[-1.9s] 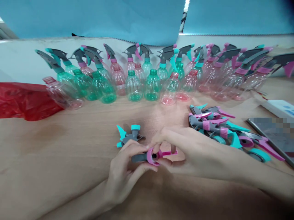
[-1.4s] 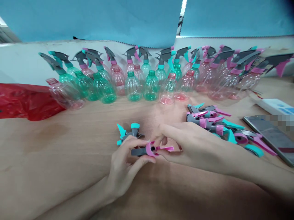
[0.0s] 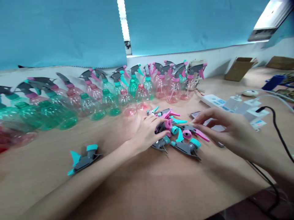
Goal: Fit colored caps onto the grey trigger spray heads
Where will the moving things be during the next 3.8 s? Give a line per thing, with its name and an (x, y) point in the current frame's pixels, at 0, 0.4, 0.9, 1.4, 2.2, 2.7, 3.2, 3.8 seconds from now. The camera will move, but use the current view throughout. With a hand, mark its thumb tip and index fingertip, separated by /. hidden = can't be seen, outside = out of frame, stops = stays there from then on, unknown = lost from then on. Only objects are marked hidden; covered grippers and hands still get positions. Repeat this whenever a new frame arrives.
grey spray head with teal cap and trigger: (85, 160) (85, 160) (88, 162) (107, 152) (131, 141) (124, 153) (135, 147) (129, 152)
left hand: (168, 132)/(168, 123) (109, 138)/(115, 135) (85, 162)/(84, 160) (111, 153)/(106, 153) (129, 145)/(131, 140) (124, 156)/(124, 148) (135, 150)/(137, 140) (126, 156)/(134, 149)
right hand: (195, 127)/(196, 125) (178, 138)/(179, 137) (135, 153)/(136, 138) (143, 148)/(144, 134) (170, 126)/(168, 118) (166, 135)/(169, 124) (140, 147)/(140, 150) (129, 145)/(135, 152)

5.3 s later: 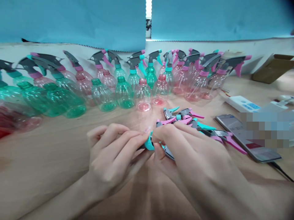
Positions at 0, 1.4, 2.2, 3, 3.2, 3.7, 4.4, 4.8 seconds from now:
grey spray head with teal cap and trigger: (150, 142) (148, 141) (150, 146) (155, 148) (157, 153) (152, 136) (193, 139) (207, 139)
left hand: (150, 144)/(145, 141) (149, 147)/(151, 135) (149, 150)/(155, 140) (158, 155)/(161, 156) (157, 157)/(161, 161) (154, 143)/(152, 132) (201, 149)/(200, 132) (178, 155)/(182, 147)
right hand: (164, 146)/(159, 157) (160, 141)/(164, 136) (163, 145)/(162, 140) (168, 150)/(172, 152) (168, 148)/(165, 155) (195, 124)/(189, 126) (217, 113)/(208, 98) (194, 144)/(184, 122)

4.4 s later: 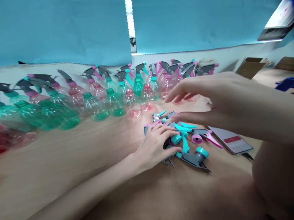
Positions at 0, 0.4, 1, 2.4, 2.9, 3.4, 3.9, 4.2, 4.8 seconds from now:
grey spray head with teal cap and trigger: (173, 141) (183, 139) stops
grey spray head with pink cap and trigger: (148, 130) (148, 130) (148, 130) (133, 173) (129, 172) (127, 166) (127, 168) stops
left hand: (181, 149)/(179, 134) (160, 156)/(162, 149) (160, 151)/(161, 145) (140, 175)/(143, 169) (134, 172)/(137, 171) (133, 166)/(133, 169) (132, 169)/(133, 161) (133, 169)/(132, 165) (136, 173)/(133, 169)
right hand: (174, 118)/(169, 106) (168, 144)/(163, 126) (186, 156)/(179, 136) (142, 175)/(143, 176) (136, 172)/(138, 176) (134, 173)/(133, 167) (133, 165)/(136, 164) (133, 165)/(133, 175) (133, 168)/(137, 180)

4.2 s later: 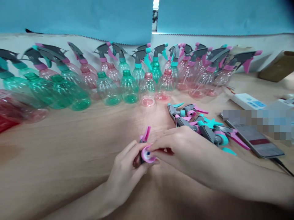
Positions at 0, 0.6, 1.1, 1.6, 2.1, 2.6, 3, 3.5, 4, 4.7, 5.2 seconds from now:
grey spray head with pink cap and trigger: (147, 153) (147, 155) (149, 155) (150, 156) (152, 159) (149, 157) (146, 155) (145, 155) (146, 157) stops
left hand: (152, 157)/(151, 153) (157, 161)/(152, 157) (152, 159)/(153, 157) (154, 159)/(153, 163) (161, 166)/(159, 164) (158, 161)/(155, 160) (157, 162)/(154, 157) (157, 161)/(152, 160) (161, 168)/(153, 157) (163, 172)/(155, 159) (161, 165)/(156, 163)
right hand: (156, 154)/(155, 164) (155, 156)/(159, 169) (156, 157)/(155, 163) (155, 158)/(158, 164) (160, 157)/(161, 166) (161, 157)/(166, 166) (153, 156)/(154, 157) (157, 163)/(155, 165) (157, 156)/(161, 167) (157, 160)/(165, 171) (156, 163)/(158, 169)

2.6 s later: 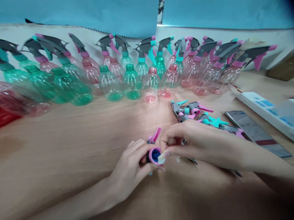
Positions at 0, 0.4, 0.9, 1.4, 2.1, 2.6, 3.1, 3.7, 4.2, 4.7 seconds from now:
grey spray head with pink cap and trigger: (154, 155) (151, 152) (151, 152) (152, 154) (154, 155) (153, 156) (156, 162) (157, 164) (157, 159) (157, 159)
left hand: (161, 158)/(158, 157) (161, 159)/(156, 154) (160, 158)/(155, 157) (164, 165)/(156, 153) (167, 169)/(158, 156) (165, 162)/(158, 160) (166, 167)/(157, 168) (166, 169)/(158, 175) (167, 168)/(163, 164) (162, 164)/(161, 162)
right hand: (166, 154)/(170, 164) (157, 153)/(158, 154) (161, 160)/(159, 163) (162, 153)/(166, 164) (162, 158)/(169, 169) (160, 160)/(162, 166) unknown

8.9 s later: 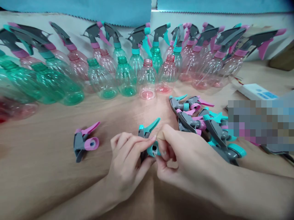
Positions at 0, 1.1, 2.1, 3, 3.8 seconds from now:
grey spray head with teal cap and trigger: (152, 148) (149, 144) (145, 140) (148, 139) (150, 142)
left hand: (149, 151)/(155, 145) (151, 145)/(153, 140) (155, 147)/(151, 135) (155, 147)/(153, 137) (155, 149)/(154, 140)
right hand: (166, 156)/(167, 154) (165, 152)/(160, 166) (165, 136)/(173, 132) (162, 142)/(161, 139) (161, 146)/(146, 122)

